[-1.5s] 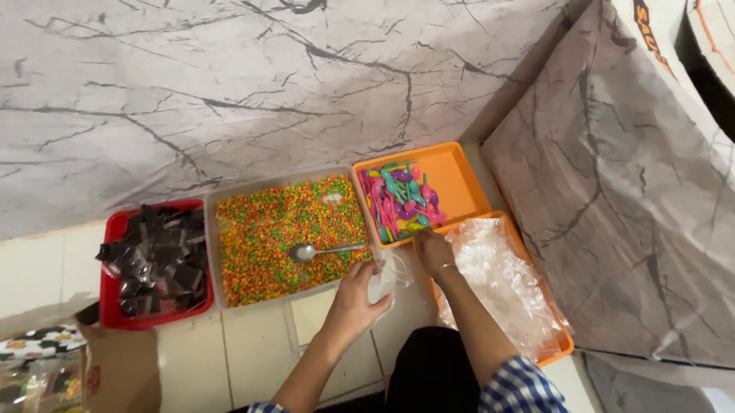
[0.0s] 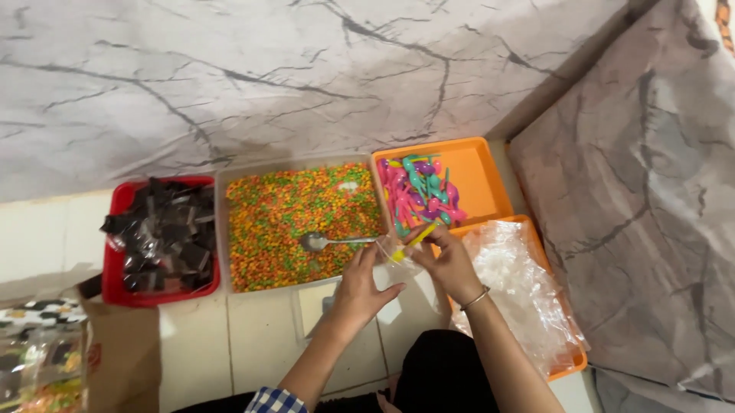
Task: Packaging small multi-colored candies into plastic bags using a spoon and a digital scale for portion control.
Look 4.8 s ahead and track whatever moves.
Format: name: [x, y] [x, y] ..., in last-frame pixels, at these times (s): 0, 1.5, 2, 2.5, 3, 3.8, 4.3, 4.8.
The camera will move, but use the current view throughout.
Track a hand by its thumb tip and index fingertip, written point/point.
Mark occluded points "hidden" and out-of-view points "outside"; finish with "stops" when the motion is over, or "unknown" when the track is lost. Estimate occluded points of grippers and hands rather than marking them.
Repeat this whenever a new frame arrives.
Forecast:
clear plastic zip bag: [393, 255] [211, 248] [206, 243] [228, 244] [235, 247] [247, 245] [211, 239] [196, 240]
small yellow plastic spoon: [415, 241] [211, 257] [203, 254] [225, 255] [232, 256] [247, 257] [215, 252] [201, 251]
metal spoon: [334, 241] [306, 181] [283, 243] [290, 263] [303, 254] [250, 240] [306, 249] [291, 268]
left hand: [404, 290]/[381, 248] [227, 261]/[182, 236] [224, 260]/[188, 239] [237, 264]/[212, 236] [239, 265]/[223, 238] [261, 270]/[224, 229] [232, 250]/[191, 232] [225, 251]/[175, 232]
right hand: [405, 255]/[409, 237] [330, 201]/[325, 185] [310, 247]/[295, 240] [309, 266]/[296, 263] [334, 252]/[323, 249] [279, 243]/[268, 237] [349, 255]/[346, 249] [310, 268]/[309, 263]

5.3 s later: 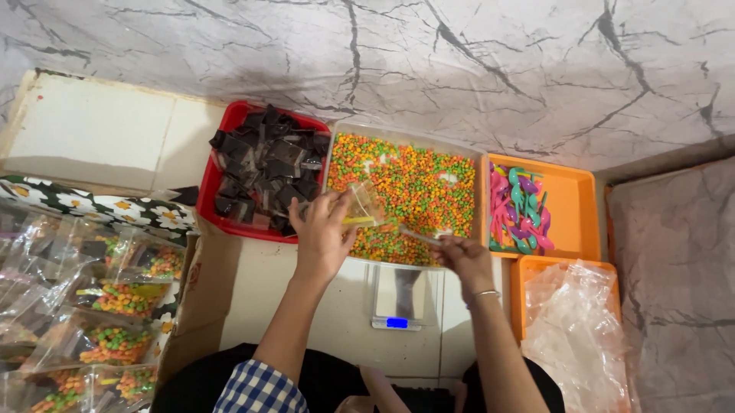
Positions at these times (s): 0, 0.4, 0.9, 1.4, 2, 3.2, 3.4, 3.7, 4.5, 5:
clear plastic zip bag: [362, 208] [370, 214] [368, 209] [324, 192] [354, 199] [365, 212] [357, 206] [343, 196] [365, 210] [372, 213]
small yellow plastic spoon: [357, 220] [366, 226] [366, 223] [328, 200] [352, 213] [364, 219] [363, 219] [362, 220] [360, 222] hidden
metal spoon: [415, 235] [429, 213] [422, 204] [377, 224] [380, 245] [423, 210] [436, 210] [396, 241] [437, 220] [420, 216]
left hand: [356, 230]/[351, 193] [368, 239]/[359, 197] [375, 235]/[353, 193] [339, 208]/[308, 173] [362, 221]/[340, 184] [368, 236]/[351, 194] [360, 227]/[345, 200] [356, 211]/[338, 190] [363, 233]/[356, 196] [373, 235]/[361, 196]
right hand: [447, 242]/[443, 238] [469, 224]/[465, 217] [466, 231]/[460, 220] [409, 240]/[403, 230] [406, 244]/[400, 242] [467, 239]/[457, 229] [484, 242]/[477, 232] [424, 253]/[420, 247] [483, 237]/[476, 231] [463, 240]/[455, 232]

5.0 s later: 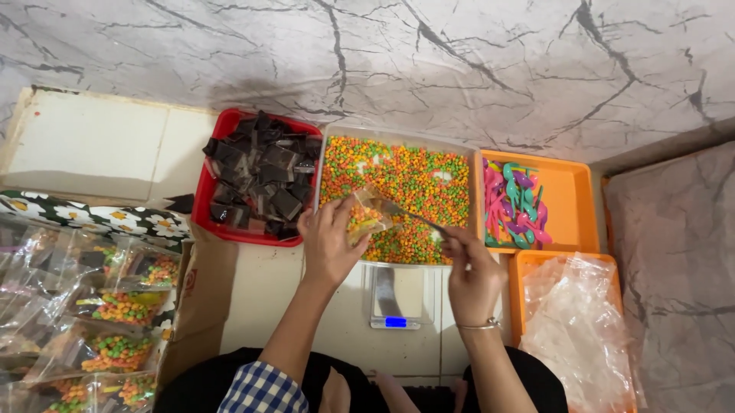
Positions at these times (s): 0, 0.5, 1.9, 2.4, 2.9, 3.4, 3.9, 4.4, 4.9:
clear plastic zip bag: [366, 215] [369, 218] [491, 380] outside outside [484, 403] [485, 406] [472, 406] [474, 392]
small yellow plastic spoon: hidden hidden hidden hidden outside [502, 406] [503, 408] hidden hidden
metal spoon: [411, 216] [420, 235] [423, 227] stops
left hand: [368, 236]/[354, 197] [381, 241]/[356, 201] [420, 363]/[427, 359] outside/[474, 402] outside/[446, 384] outside/[447, 405] [449, 408]/[444, 411] [444, 408]/[436, 412] [436, 399]/[432, 393]
right hand: [455, 238]/[446, 230] [448, 248]/[454, 235] [581, 412]/[579, 412] outside outside outside outside outside [498, 407]/[498, 406]

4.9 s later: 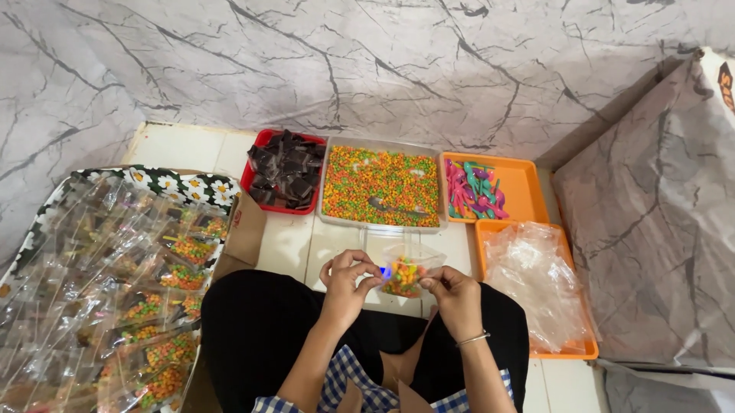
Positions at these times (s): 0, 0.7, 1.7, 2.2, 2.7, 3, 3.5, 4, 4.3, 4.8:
clear plastic zip bag: [407, 273] [400, 276] [374, 249] [372, 247] [372, 247] [372, 247] [342, 251] [306, 247] [291, 232] [294, 239]
left hand: [383, 281]/[380, 278] [392, 297]/[370, 257] [353, 246]/[348, 247] [334, 247]/[331, 253] [335, 249]/[338, 253] [355, 253]/[351, 255] [345, 249]/[340, 249] [316, 261]/[283, 223] [309, 247]/[268, 224] [300, 243]/[273, 221]
right hand: [423, 282]/[424, 282] [414, 280]/[416, 279] [461, 294]/[461, 289] [463, 291]/[458, 286] [462, 290]/[457, 285] [460, 291]/[455, 285] [363, 258]/[350, 236] [304, 247]/[296, 238] [305, 216]/[309, 212] [309, 214]/[309, 202]

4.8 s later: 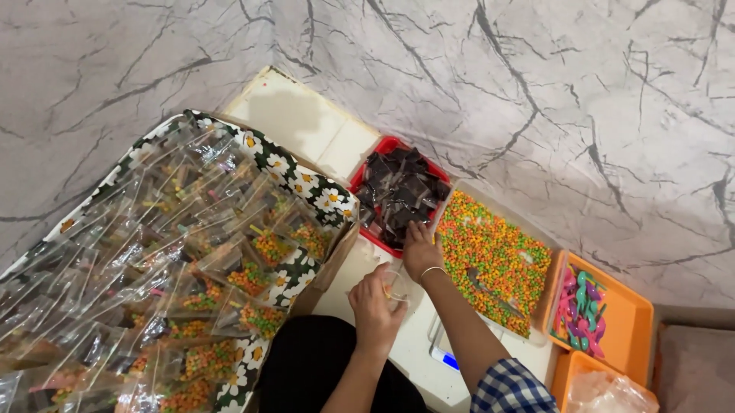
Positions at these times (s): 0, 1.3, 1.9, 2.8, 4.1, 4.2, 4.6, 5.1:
clear plastic zip bag: [395, 289] outside outside outside outside outside outside outside
dark chocolate sachet: [410, 225] outside outside hidden hidden hidden hidden hidden
left hand: [405, 304]/[388, 264] outside/[501, 389] outside outside outside outside outside outside
right hand: [407, 247]/[410, 230] outside outside outside outside outside outside outside

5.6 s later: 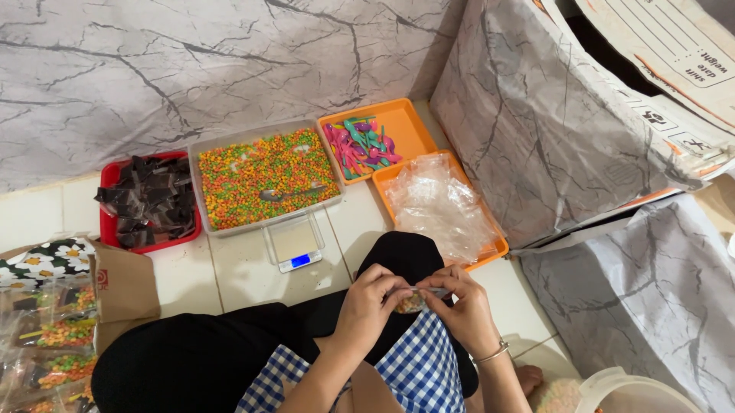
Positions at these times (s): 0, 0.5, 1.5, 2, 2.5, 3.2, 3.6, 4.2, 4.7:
clear plastic zip bag: [411, 301] [413, 299] outside outside hidden hidden hidden hidden hidden
clear plastic zip bag: hidden hidden hidden hidden hidden hidden [441, 221] [373, 253] [316, 280]
left hand: [408, 294]/[405, 291] [411, 293]/[409, 290] outside outside [194, 332]/[195, 332] [298, 326]/[297, 324] [292, 335]/[291, 331] [332, 292]/[324, 266] [345, 278]/[276, 250]

